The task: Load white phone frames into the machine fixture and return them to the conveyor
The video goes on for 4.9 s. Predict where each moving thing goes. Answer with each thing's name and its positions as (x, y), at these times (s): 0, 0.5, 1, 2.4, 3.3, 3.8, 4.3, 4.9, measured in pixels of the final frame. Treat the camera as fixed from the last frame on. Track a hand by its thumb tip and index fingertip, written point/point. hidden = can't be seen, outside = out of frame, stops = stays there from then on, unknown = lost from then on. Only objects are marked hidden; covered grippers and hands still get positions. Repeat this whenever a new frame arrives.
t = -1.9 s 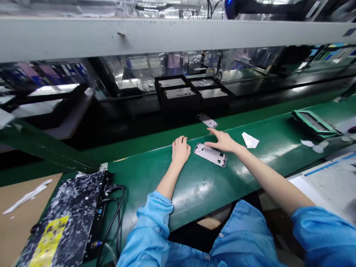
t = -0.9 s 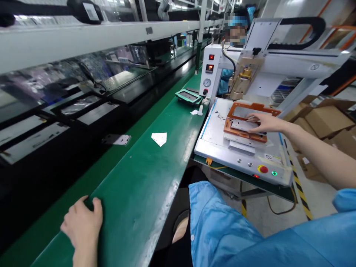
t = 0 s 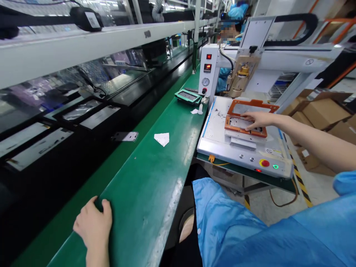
white phone frame: (243, 123) (240, 121) (229, 130) (213, 133) (240, 124) (237, 122) (238, 126) (237, 126)
orange hinged fixture lid: (253, 108) (253, 108) (253, 108) (253, 108) (253, 108) (253, 108) (253, 108) (242, 124)
right hand: (243, 128)/(239, 116) (239, 127)/(235, 112) (223, 134)/(223, 119) (220, 140)/(213, 126) (245, 128)/(242, 122) (243, 132)/(242, 125) (247, 121)/(243, 121) (261, 132)/(262, 132)

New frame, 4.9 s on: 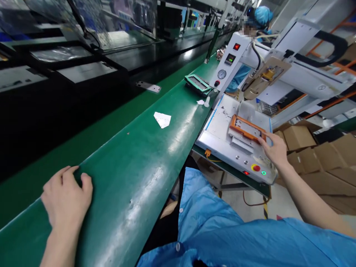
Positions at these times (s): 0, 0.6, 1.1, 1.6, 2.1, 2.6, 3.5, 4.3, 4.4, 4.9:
right hand: (261, 140)/(260, 140) (266, 172)/(270, 166) (226, 151)/(233, 137) (55, 210)/(59, 208) (67, 190)/(64, 193) (70, 194)/(73, 198) (62, 180)/(77, 185) (59, 192)/(78, 192) stops

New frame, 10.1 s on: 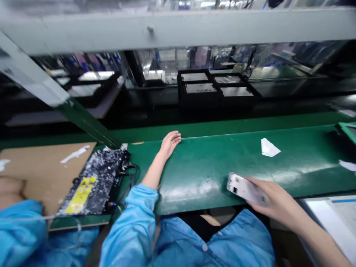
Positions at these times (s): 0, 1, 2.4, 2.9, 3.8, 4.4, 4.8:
white phone frame: (247, 190) (209, 116) stops
right hand: (247, 197)/(240, 176) (187, 155)/(184, 152) (191, 160)/(189, 158) stops

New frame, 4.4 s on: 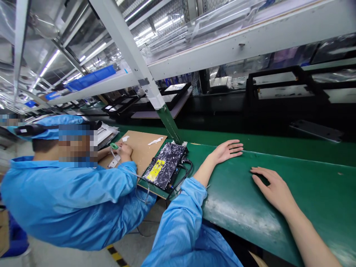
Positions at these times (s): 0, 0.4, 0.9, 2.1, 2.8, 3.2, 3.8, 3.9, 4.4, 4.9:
left hand: (234, 142)/(238, 142) (233, 142)/(237, 142) (214, 137)/(210, 132) (156, 106)/(156, 111) (223, 152)/(219, 143) (230, 154)/(227, 145) (225, 146)/(227, 146) (225, 146)/(227, 146) (226, 145)/(228, 145) (228, 144)/(231, 144)
right hand: (253, 176)/(249, 173) (253, 175)/(249, 172) (253, 174)/(247, 173) (252, 172)/(244, 172) (254, 173)/(246, 172) (253, 169)/(250, 162) (259, 154)/(257, 150) (260, 154)/(257, 150) (259, 154)/(256, 147) (258, 153)/(255, 147)

